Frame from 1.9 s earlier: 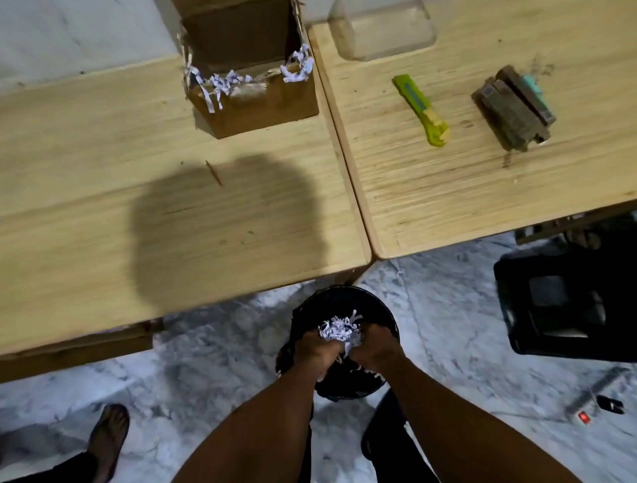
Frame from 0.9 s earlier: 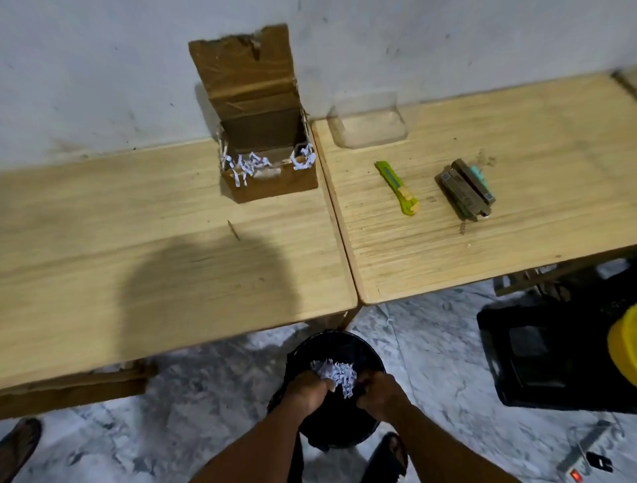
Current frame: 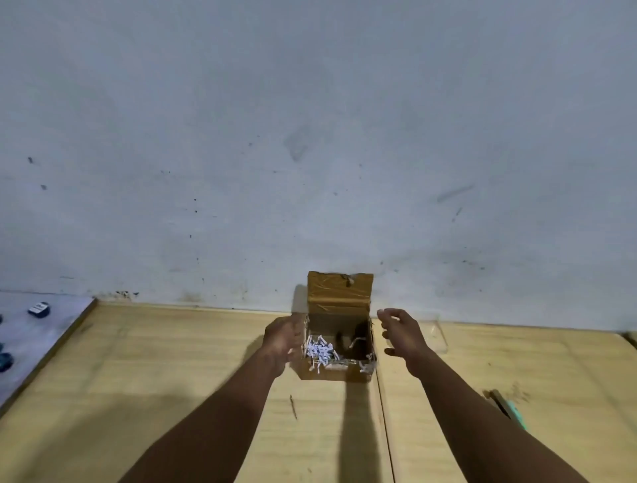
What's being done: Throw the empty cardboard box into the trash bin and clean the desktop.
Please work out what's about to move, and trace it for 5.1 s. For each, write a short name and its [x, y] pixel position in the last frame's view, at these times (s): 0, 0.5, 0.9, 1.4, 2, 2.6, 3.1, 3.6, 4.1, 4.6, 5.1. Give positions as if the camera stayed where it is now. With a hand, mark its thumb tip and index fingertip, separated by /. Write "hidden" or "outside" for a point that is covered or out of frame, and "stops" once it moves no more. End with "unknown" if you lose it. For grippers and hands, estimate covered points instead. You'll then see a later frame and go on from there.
brown cardboard box with white label: [339, 344] [337, 345] [336, 352] [339, 350] [370, 443] outside outside outside stops
left hand: [302, 317]/[304, 324] [298, 287]/[315, 302] [314, 318]/[312, 316] [316, 328]/[309, 314] [335, 409]/[333, 384] outside outside outside [311, 415]/[308, 405] [300, 387]/[290, 364] [300, 386]/[290, 362]
right hand: [379, 310]/[380, 313] [388, 289]/[361, 304] [360, 339]/[367, 318] [357, 326]/[369, 319] [401, 428]/[420, 418] outside outside outside [359, 415]/[349, 407] [325, 365]/[321, 352] [295, 343]/[291, 342]

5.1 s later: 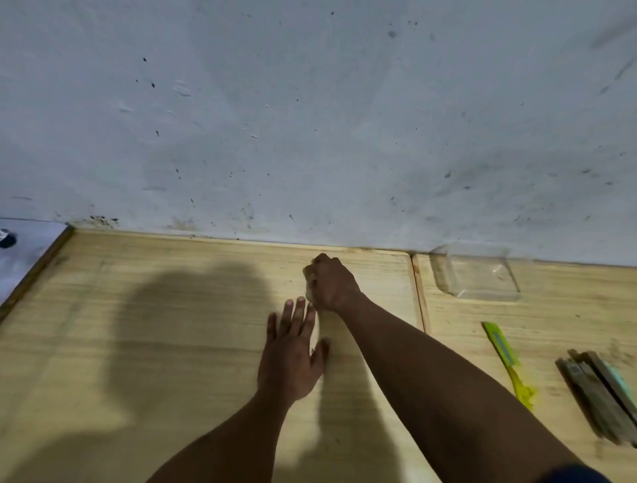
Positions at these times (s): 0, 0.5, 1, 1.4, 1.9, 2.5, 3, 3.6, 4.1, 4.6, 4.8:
left hand: [324, 337]/[311, 306] [324, 338]/[311, 302] [357, 403]/[341, 357] [385, 475]/[369, 417] outside/[370, 427] [359, 458]/[352, 399] [323, 400]/[304, 356] [322, 396]/[304, 353] [368, 449]/[354, 398] stops
right hand: [317, 283]/[312, 282] [337, 289]/[326, 280] [394, 393]/[384, 394] outside outside outside [375, 465]/[372, 429] [366, 460]/[359, 454] outside outside outside

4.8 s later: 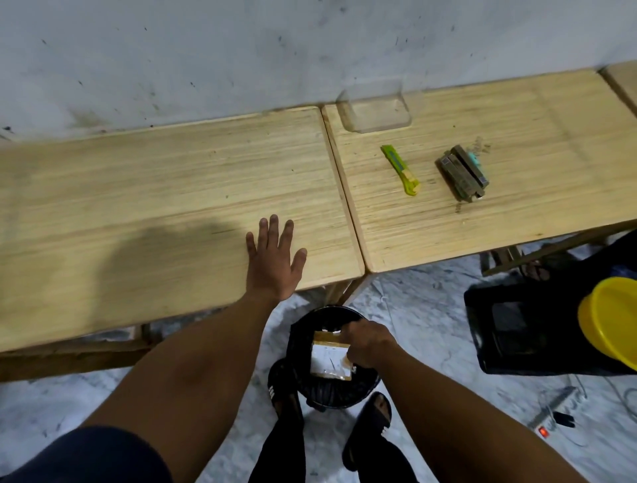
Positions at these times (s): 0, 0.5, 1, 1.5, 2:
bundle of slim brown packs: [464, 173] [464, 173] [457, 162] [453, 169] [410, 83]
left hand: [302, 249]/[288, 222] [290, 224]/[285, 212] [324, 175]/[308, 164] [322, 181]/[304, 164] [348, 86]/[337, 87]
right hand: [350, 352]/[346, 336] [407, 289]/[415, 295] [445, 163]/[468, 143] [443, 162]/[462, 151] [400, 88]/[406, 62]

